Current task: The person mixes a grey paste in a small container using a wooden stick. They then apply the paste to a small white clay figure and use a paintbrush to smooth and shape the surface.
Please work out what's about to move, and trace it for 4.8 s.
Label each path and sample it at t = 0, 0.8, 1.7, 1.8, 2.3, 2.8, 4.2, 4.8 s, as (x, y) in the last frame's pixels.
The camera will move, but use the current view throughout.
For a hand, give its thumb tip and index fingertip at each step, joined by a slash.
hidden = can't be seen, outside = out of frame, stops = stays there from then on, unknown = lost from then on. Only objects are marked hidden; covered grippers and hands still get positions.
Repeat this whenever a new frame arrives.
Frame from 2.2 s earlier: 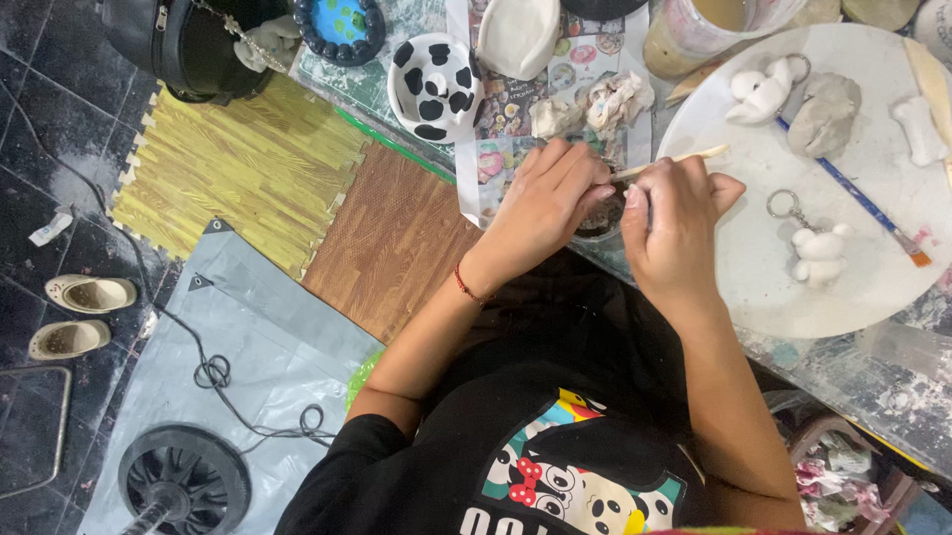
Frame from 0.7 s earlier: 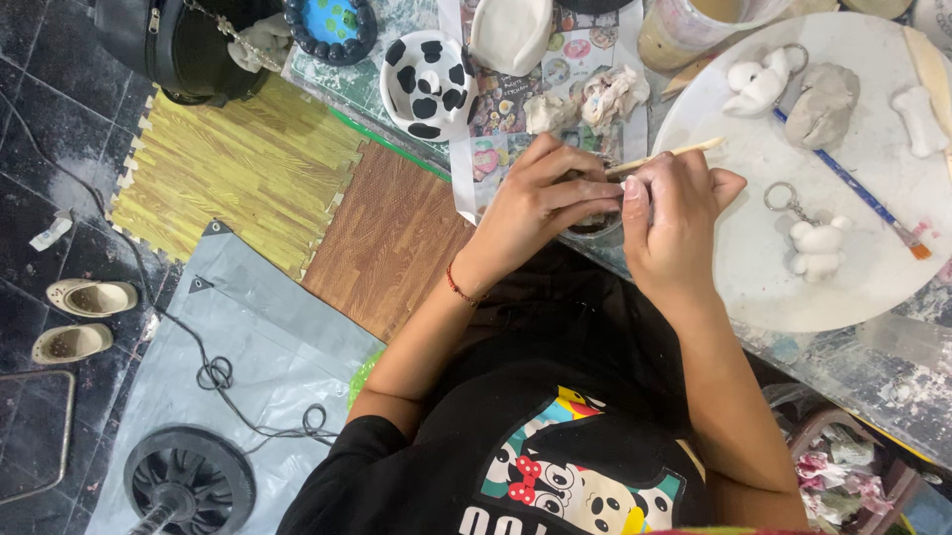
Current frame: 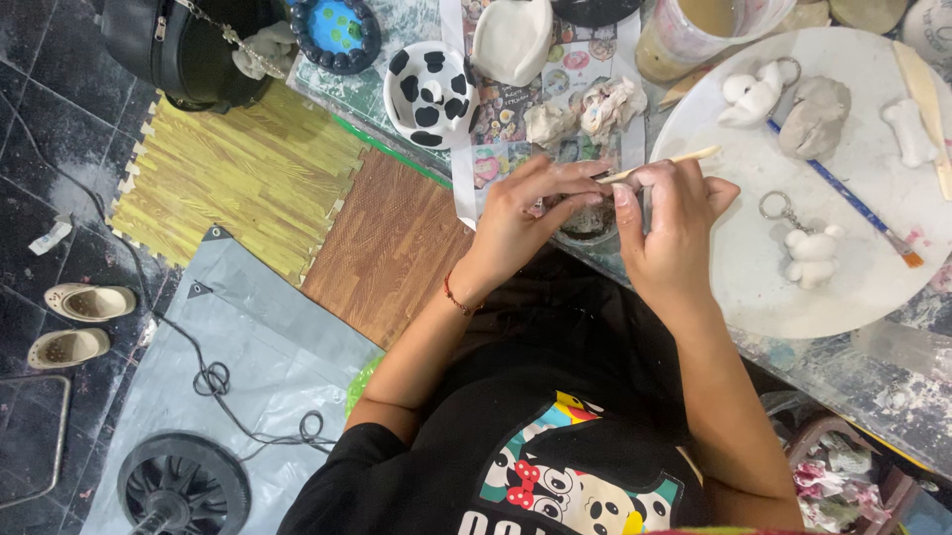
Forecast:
left hand: (592, 205)/(600, 166) (608, 221)/(601, 191) (599, 195)/(573, 170) (603, 199)/(577, 166) (619, 212)/(593, 171) (583, 192)/(577, 161) (552, 181)/(550, 159) (615, 206)/(599, 194)
right hand: (612, 187)/(629, 187) (616, 201)/(624, 204) (631, 198)/(645, 180) (645, 197)/(664, 187) (644, 237)/(680, 198) (626, 201)/(627, 185) (581, 204)/(610, 212) (612, 171)/(606, 195)

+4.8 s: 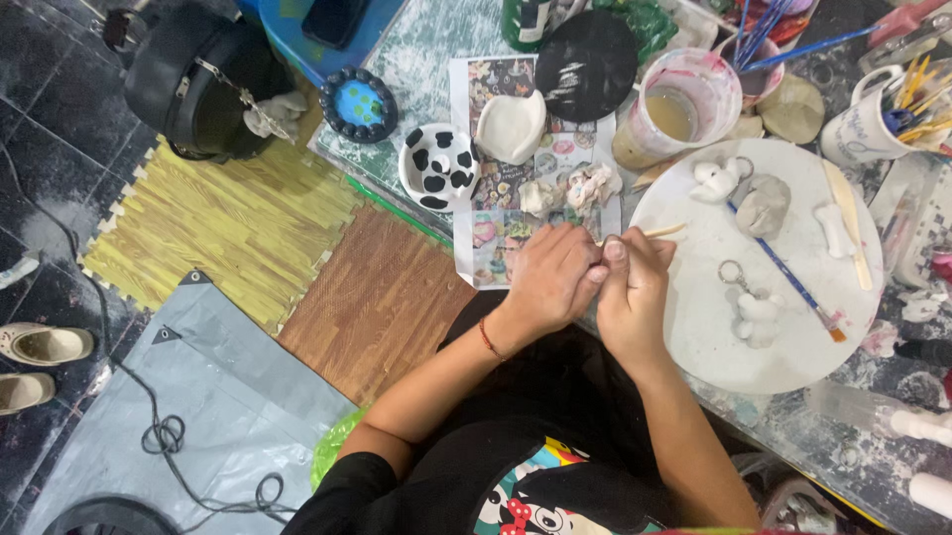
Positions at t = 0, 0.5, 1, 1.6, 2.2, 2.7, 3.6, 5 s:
left hand: (611, 269)/(598, 259) (598, 255)/(591, 259) (601, 259)/(597, 264) (557, 224)/(558, 228) (607, 246)/(596, 238) (619, 279)/(619, 266) (600, 262)/(618, 255) (588, 264)/(586, 246)
right hand: (609, 241)/(602, 260) (603, 250)/(597, 265) (613, 253)/(597, 265) (603, 278)/(605, 251) (643, 270)/(662, 244) (612, 288)/(630, 272) (601, 262)/(608, 267) (608, 259)/(613, 259)

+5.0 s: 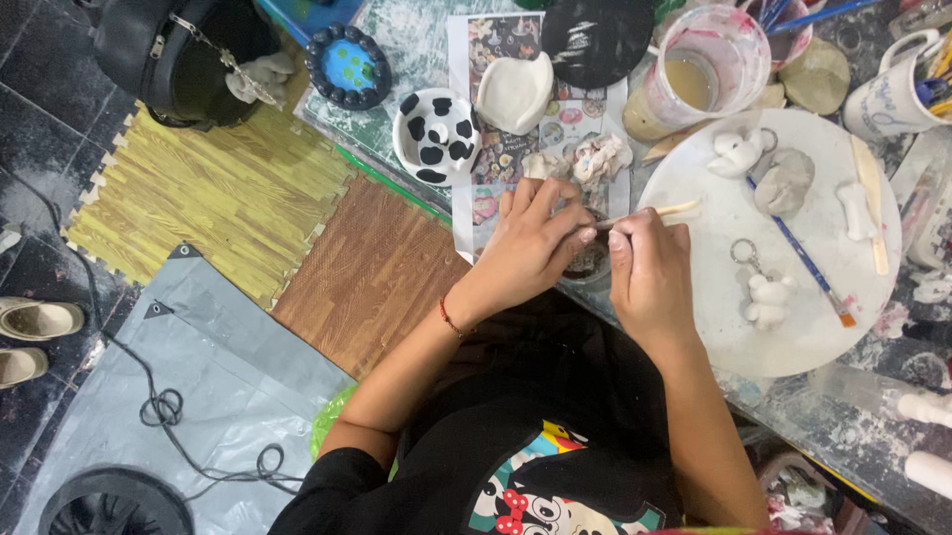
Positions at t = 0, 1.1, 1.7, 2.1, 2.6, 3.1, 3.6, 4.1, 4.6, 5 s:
wooden mixing stick: (647, 215) (647, 215) (647, 215) (634, 210) (607, 220) (655, 249) (631, 220) (600, 240) (581, 248) (582, 245)
small cup of grey paste: (586, 259) (586, 259) (586, 259) (586, 259) (561, 139) (550, 127) (547, 133) (542, 136) (518, 151) (516, 166)
left hand: (590, 238)/(588, 220) (615, 245)/(626, 238) (584, 234)/(579, 216) (577, 272)/(583, 201) (573, 278)/(567, 174) (570, 270)/(566, 191) (568, 274)/(569, 191) (571, 274)/(573, 192) (572, 278)/(577, 193) (565, 291)/(574, 201)
right hand: (612, 233)/(617, 233) (616, 230)/(626, 241) (598, 248)/(606, 238) (652, 211)/(690, 210) (627, 257)/(631, 242) (680, 275)/(705, 267) (640, 249)/(665, 238) (661, 299)/(640, 266) (629, 306)/(608, 277) (665, 311)/(618, 270)

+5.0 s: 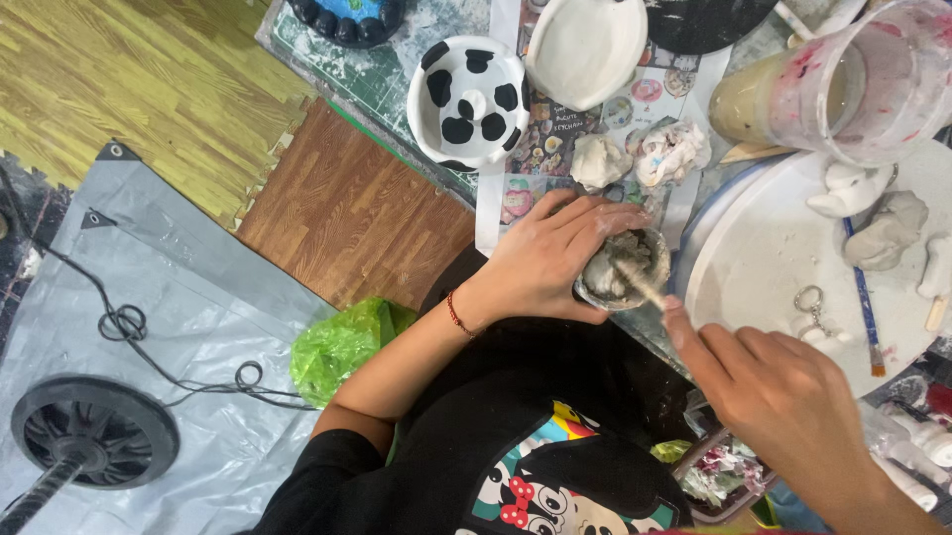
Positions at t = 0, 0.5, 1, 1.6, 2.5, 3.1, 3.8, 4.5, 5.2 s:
wooden mixing stick: (644, 287) (674, 292) (633, 309) (688, 269) (690, 330) (685, 299) (726, 329) (663, 287) (664, 305)
small cup of grey paste: (622, 267) (619, 266) (620, 257) (628, 242) (638, 251) (635, 248) stops
left hand: (603, 317)/(638, 217) (601, 319)/(637, 220) (594, 313)/(623, 214) (604, 307)/(618, 213) (605, 314)/(622, 225) (604, 309)/(624, 219) (607, 306)/(627, 213) stops
right hand: (720, 358)/(673, 302) (674, 299)/(684, 286) (644, 333)/(658, 343) (691, 294)/(711, 282) (686, 340)/(699, 321) (682, 296)/(681, 290) (762, 328)/(733, 318) (642, 293)/(646, 274) (655, 310)/(660, 290)

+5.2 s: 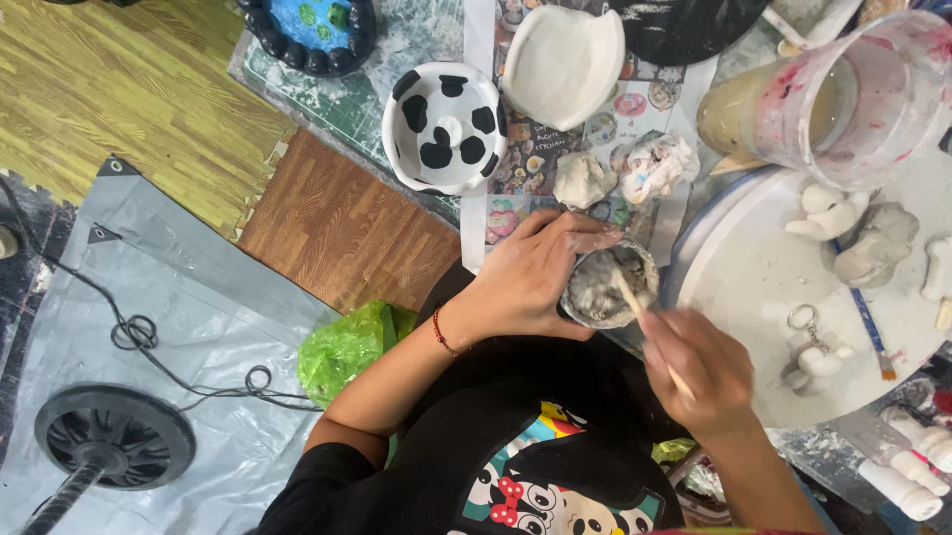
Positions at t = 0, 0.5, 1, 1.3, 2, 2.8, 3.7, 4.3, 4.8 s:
wooden mixing stick: (652, 334) (647, 324) (673, 330) (626, 327) (669, 345) (660, 354) (641, 340) (626, 350) (663, 326)
right hand: (646, 334)/(649, 317) (641, 315)/(649, 308) (673, 329)/(673, 315) (626, 324)/(629, 321) (664, 342)/(672, 330) (644, 351)/(646, 319) (656, 335)/(651, 319) (625, 333)/(625, 331) (677, 322)/(660, 307)

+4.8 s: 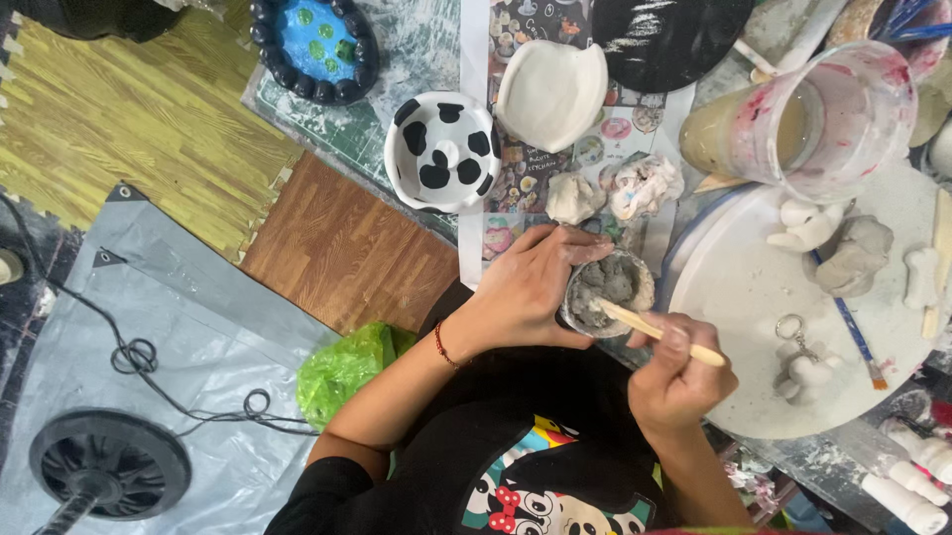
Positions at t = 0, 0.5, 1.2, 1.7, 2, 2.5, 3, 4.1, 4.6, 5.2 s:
off-white clay lump: (574, 198) (574, 198) (574, 198) (577, 217) (584, 289) (634, 392) hidden (605, 267) (531, 270) (269, 252)
left hand: (588, 341)/(601, 243) (588, 339)/(602, 243) (589, 358)/(579, 252) (575, 245)/(572, 194) (577, 318)/(587, 268) (654, 429)/(654, 391) (621, 298)/(626, 292) (575, 252)/(583, 227) (509, 262)/(542, 220) (193, 217)/(294, 226)
right hand: (671, 330)/(655, 317) (652, 355)/(651, 327) (645, 360)/(697, 329) (716, 402)/(708, 386) (691, 446)/(729, 406) (641, 410)/(643, 395) (640, 337)/(631, 293) (624, 409)/(632, 390) (564, 349)/(587, 314) (243, 302)/(255, 247)

